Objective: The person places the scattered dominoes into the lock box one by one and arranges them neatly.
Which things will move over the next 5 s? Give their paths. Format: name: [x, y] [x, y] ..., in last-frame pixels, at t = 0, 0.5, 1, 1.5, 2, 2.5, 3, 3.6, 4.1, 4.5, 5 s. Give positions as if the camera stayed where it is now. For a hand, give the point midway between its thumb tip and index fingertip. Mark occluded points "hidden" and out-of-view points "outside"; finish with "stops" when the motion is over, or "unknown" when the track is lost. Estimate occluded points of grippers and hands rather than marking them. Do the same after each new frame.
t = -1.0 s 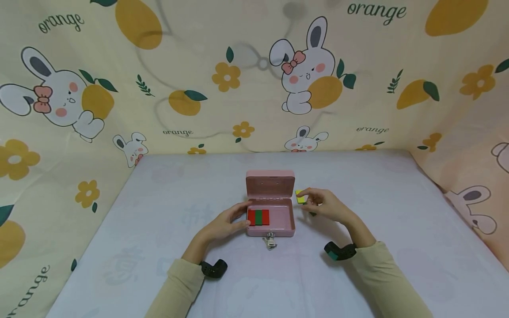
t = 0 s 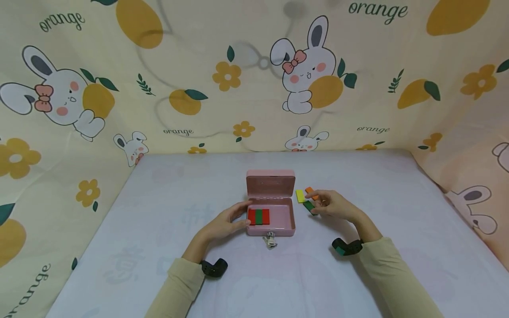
green domino: [310, 208] [310, 207] [310, 208] [311, 210] [310, 210] [309, 209] [308, 209] [306, 206] [303, 206] [301, 205] [297, 206]
right hand: [314, 205] [314, 206] [316, 208] [316, 210] [316, 210] [314, 209] [314, 209] [311, 207] [310, 207] [308, 207] [303, 208]

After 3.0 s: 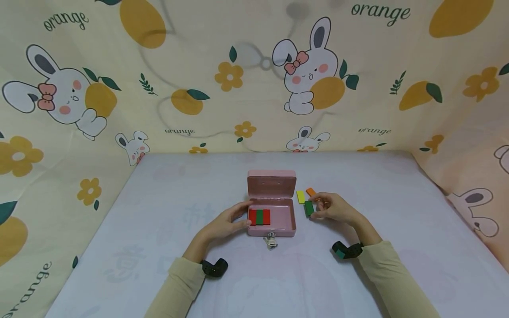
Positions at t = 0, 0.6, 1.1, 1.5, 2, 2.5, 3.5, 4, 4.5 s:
green domino: [309, 209] [307, 207] [304, 206] [302, 206] [298, 206] [293, 208] [281, 211] [277, 214] [275, 216]
right hand: [315, 210] [312, 207] [310, 208] [309, 208] [304, 209] [298, 210] [287, 213] [282, 215] [280, 218]

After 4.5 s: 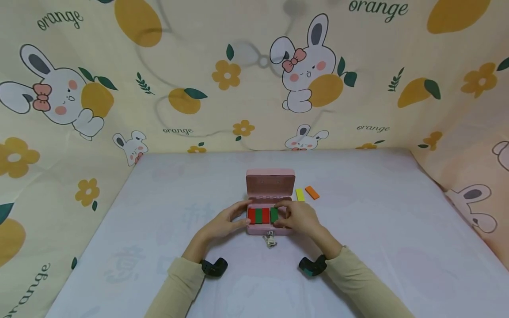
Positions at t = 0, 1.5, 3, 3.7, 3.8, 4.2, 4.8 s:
right hand: [278, 216] [276, 217] [294, 207] [306, 199] [308, 199] [313, 195] [316, 192]

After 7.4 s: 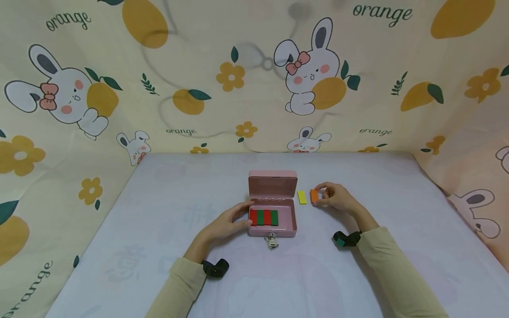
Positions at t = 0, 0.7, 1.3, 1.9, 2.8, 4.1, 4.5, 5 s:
orange domino: [314, 197] [314, 199] [311, 201] [307, 204] [302, 206] [296, 211] [293, 212] [289, 213]
right hand: [319, 197] [318, 198] [316, 200] [312, 204] [307, 208] [301, 212] [297, 213] [293, 214]

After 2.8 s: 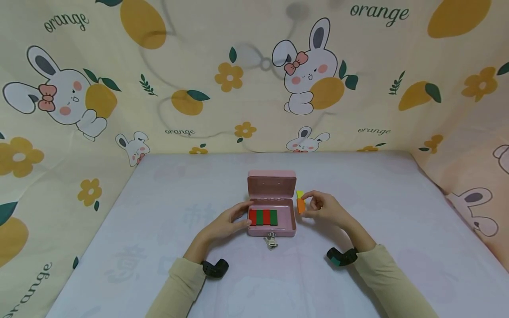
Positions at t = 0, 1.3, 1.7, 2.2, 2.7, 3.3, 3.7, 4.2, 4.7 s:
orange domino: [301, 206] [295, 210] [292, 211] [288, 212] [285, 214] [282, 216] stops
right hand: [306, 207] [300, 211] [296, 213] [292, 214] [289, 214] [286, 217] stops

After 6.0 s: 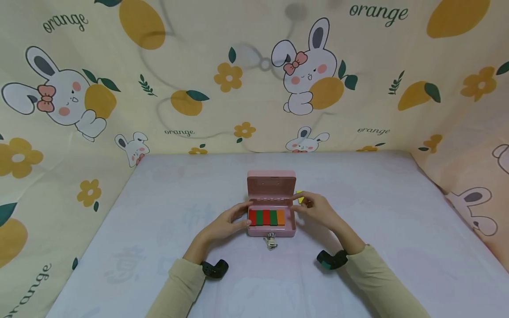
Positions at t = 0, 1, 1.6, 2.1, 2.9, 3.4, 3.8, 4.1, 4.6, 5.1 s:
right hand: [296, 204] [305, 196] stops

